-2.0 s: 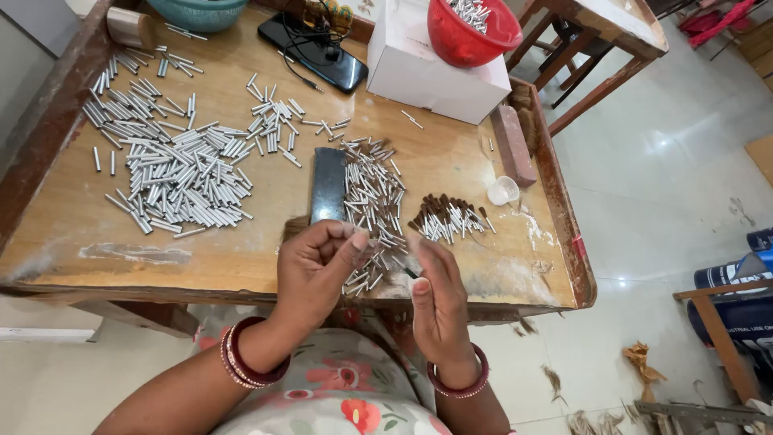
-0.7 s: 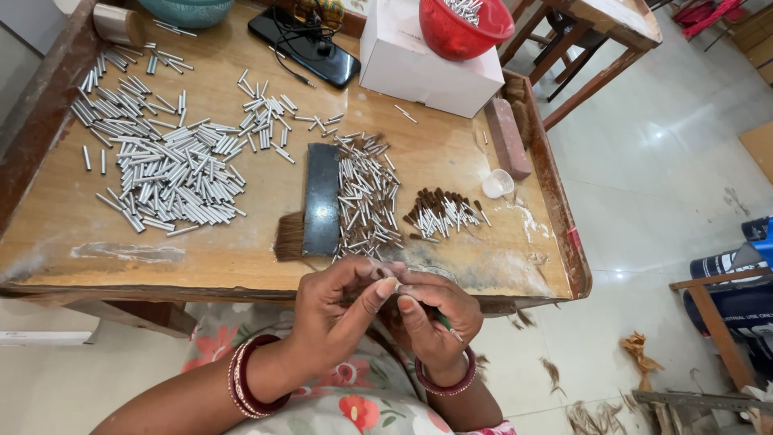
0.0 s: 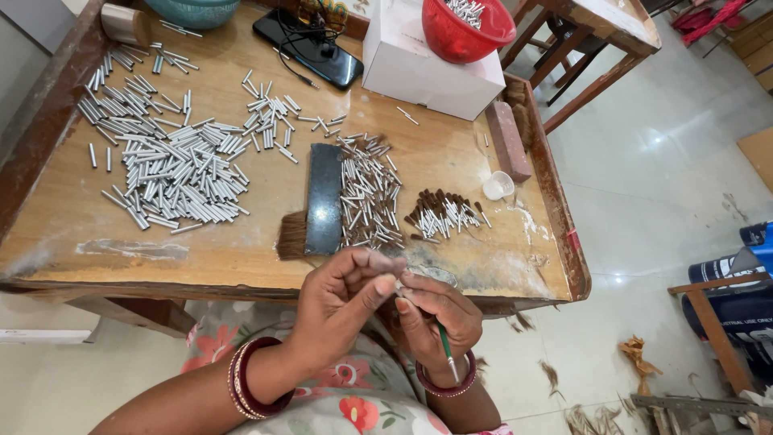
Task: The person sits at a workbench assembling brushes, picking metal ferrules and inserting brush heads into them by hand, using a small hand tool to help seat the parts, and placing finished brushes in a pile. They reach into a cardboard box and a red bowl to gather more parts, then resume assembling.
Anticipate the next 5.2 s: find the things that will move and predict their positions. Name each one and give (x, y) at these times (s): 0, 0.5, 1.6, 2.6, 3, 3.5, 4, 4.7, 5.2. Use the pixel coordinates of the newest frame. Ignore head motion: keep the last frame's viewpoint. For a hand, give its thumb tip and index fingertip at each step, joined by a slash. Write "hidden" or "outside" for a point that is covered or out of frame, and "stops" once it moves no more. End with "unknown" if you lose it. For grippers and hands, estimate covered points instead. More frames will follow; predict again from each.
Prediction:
green-handled small tool: (444, 341) (459, 280) (390, 230) (397, 266) (393, 268) (438, 323) (431, 343) (400, 220) (409, 292)
brush head with silver ferrule: (400, 285) (432, 253) hidden hidden hidden hidden hidden hidden hidden
brush head with silver ferrule: hidden hidden hidden (360, 240) (367, 249) (390, 286) (392, 280) hidden hidden
left hand: (383, 280)/(389, 270) (373, 254)/(367, 225) (334, 229)/(331, 223) (351, 241)/(355, 237) (361, 248)/(356, 256) (379, 280)/(382, 282) (393, 291)/(391, 303) (330, 228)/(324, 217) (379, 269)/(383, 258)
right hand: (400, 300)/(409, 291) (438, 258)/(444, 250) (385, 237)/(391, 229) (405, 273)/(410, 262) (399, 273)/(405, 263) (398, 303)/(403, 291) (398, 312)/(405, 308) (400, 227)/(406, 225) (385, 274)/(419, 251)

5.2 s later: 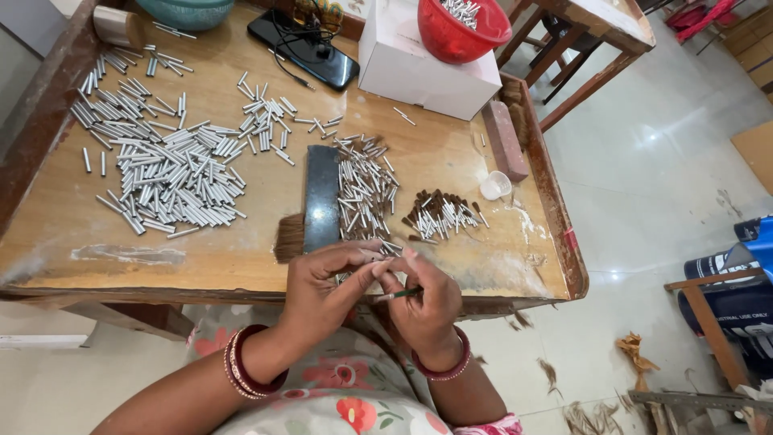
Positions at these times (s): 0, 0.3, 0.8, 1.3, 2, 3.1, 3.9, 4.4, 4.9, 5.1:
green-handled small tool: (406, 292) (394, 274) (407, 288) (435, 323) (453, 265) (398, 266) (430, 317) (435, 336) (447, 301) (465, 259)
brush head with silver ferrule: (384, 256) (353, 243) (349, 252) (385, 291) (428, 244) hidden hidden hidden hidden hidden
brush head with silver ferrule: hidden hidden hidden hidden hidden (356, 240) (386, 278) (393, 287) (419, 269) (427, 254)
left hand: (376, 270)/(380, 259) (341, 245)/(348, 241) (353, 260)/(348, 265) (375, 283)/(380, 286) (354, 251)/(344, 222) (345, 240)/(348, 237) (387, 290)/(377, 287) (372, 282)/(378, 284) (373, 280)/(371, 249) (312, 240)/(305, 228)
right hand: (382, 275)/(415, 252) (400, 279)/(403, 265) (394, 282)/(405, 270) (397, 306)/(403, 297) (436, 246)/(438, 242) (402, 271)/(400, 252) (396, 295)/(400, 284) (397, 304)/(403, 291) (429, 285)/(431, 276) (454, 248)/(461, 237)

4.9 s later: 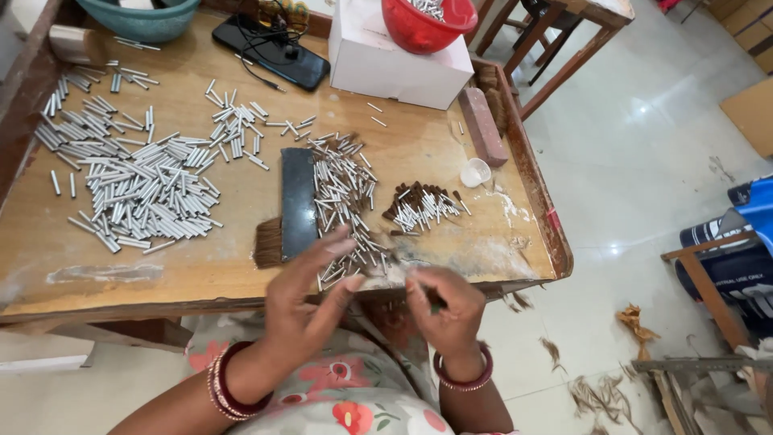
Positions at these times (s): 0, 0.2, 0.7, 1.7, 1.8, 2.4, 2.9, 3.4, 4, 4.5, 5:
green-handled small tool: (432, 294) (451, 250) (427, 263) (468, 224) (467, 225) (447, 205) (452, 249) (456, 207) (457, 201) (471, 229) (467, 237)
brush head with silver ferrule: (403, 263) (414, 248) (403, 258) hidden hidden hidden hidden hidden hidden hidden hidden
pile of brown-tipped brush heads: (423, 207) (423, 207) (423, 207) (419, 219) (419, 221) (423, 225) (424, 225) (427, 224) (424, 222) (424, 222) (432, 218)
left hand: (355, 278)/(350, 247) (294, 243)/(285, 232) (281, 276)/(275, 263) (379, 256)/(390, 224) (382, 252)/(391, 223) (403, 234)/(407, 207) (373, 248)/(384, 242) (390, 248)/(399, 244) (371, 189)/(377, 191) (367, 186)/(377, 184) (419, 196)/(429, 189)
right hand: (414, 279)/(416, 270) (440, 240)/(446, 228) (420, 265)/(422, 254) (465, 227)/(467, 218) (462, 228)/(464, 219) (452, 216)/(446, 204) (445, 251)/(453, 250) (455, 211)/(454, 202) (461, 204)/(455, 186) (454, 226)/(460, 218) (447, 236)/(457, 224)

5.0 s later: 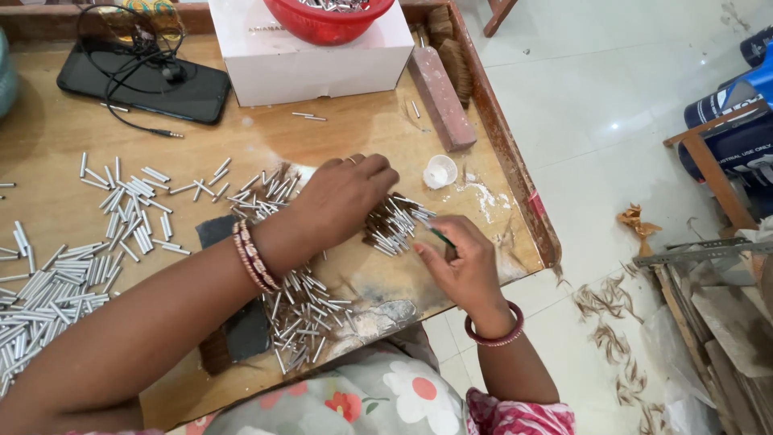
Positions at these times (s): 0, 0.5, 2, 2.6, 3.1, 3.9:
green-handled small tool: (442, 238) (402, 180) (343, 318) (360, 319) (396, 339) (403, 379)
pile of brown-tipped brush heads: (396, 222) (395, 197) (405, 222) stops
brush head with silver ferrule: hidden hidden (313, 294) (315, 301) (320, 296) (346, 348)
left hand: (376, 198)/(387, 186) (324, 319)/(325, 282) (307, 303)/(295, 286) (313, 306)/(320, 307) (329, 310)/(328, 304) (319, 351)/(337, 340)
right hand: (418, 242)/(429, 223) (385, 214)/(402, 172) (350, 324)/(339, 306) (372, 323)/(371, 317) (361, 331)/(372, 307) (361, 367)/(369, 349)

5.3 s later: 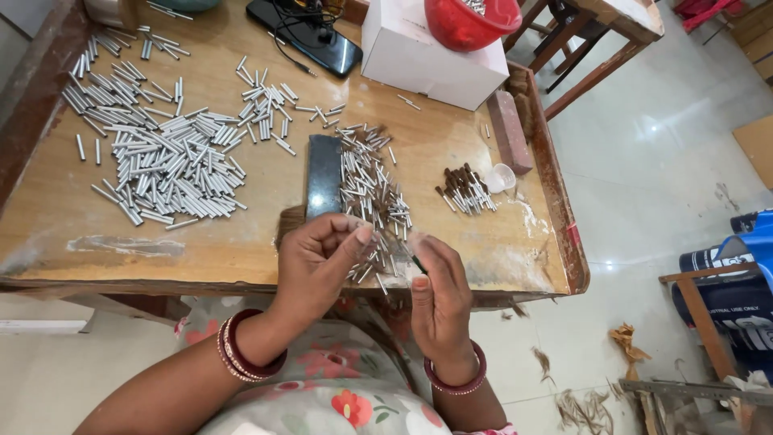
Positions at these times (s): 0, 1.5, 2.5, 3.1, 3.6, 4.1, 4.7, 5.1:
green-handled small tool: (418, 263) (437, 309) (444, 226) (405, 264) (430, 298) (437, 314) (443, 225) (430, 212)
brush head with silver ferrule: (373, 234) (399, 270) hidden hidden hidden hidden hidden hidden
brush head with silver ferrule: hidden hidden hidden (372, 233) (391, 261) (400, 266) hidden hidden
left hand: (361, 233)/(369, 232) (401, 280)/(402, 288) (369, 232)/(368, 215) (360, 226)/(365, 228) (393, 273)/(386, 270) (399, 280)/(390, 282) (340, 216)/(331, 198) (360, 228)/(359, 213)
right hand: (402, 279)/(424, 242) (407, 298)/(413, 286) (418, 222)/(432, 219) (404, 264)/(413, 249) (398, 282)/(408, 262) (405, 291)/(412, 280) (430, 218)/(435, 212) (420, 217)/(426, 213)

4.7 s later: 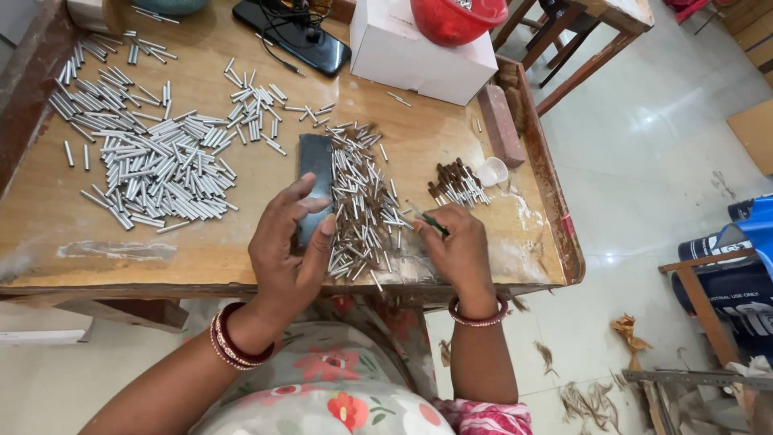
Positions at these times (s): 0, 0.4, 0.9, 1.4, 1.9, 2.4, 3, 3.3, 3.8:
green-handled small tool: (435, 225) (422, 212) (402, 266) (403, 270) (439, 309) (434, 281) (422, 208) (427, 266) (388, 256)
brush head with silver ferrule: hidden hidden (364, 236) (355, 235) (389, 274) (399, 254) hidden hidden hidden
brush head with silver ferrule: hidden hidden hidden hidden hidden hidden hidden (386, 246) (356, 231)
left hand: (329, 220)/(320, 202) (350, 231)/(348, 216) (354, 234)/(359, 231) (355, 241)/(355, 241) (376, 264)/(381, 268) (378, 262)/(376, 237) (346, 231)/(341, 212) (373, 257)/(371, 244) (352, 233)/(354, 237)
right hand: (422, 218)/(426, 212) (412, 217)/(418, 213) (403, 270)/(404, 247) (396, 267)/(406, 257) (400, 292)/(405, 279) (410, 260)/(413, 255) (405, 214)/(412, 212) (393, 268)/(405, 225) (396, 262)/(400, 253)

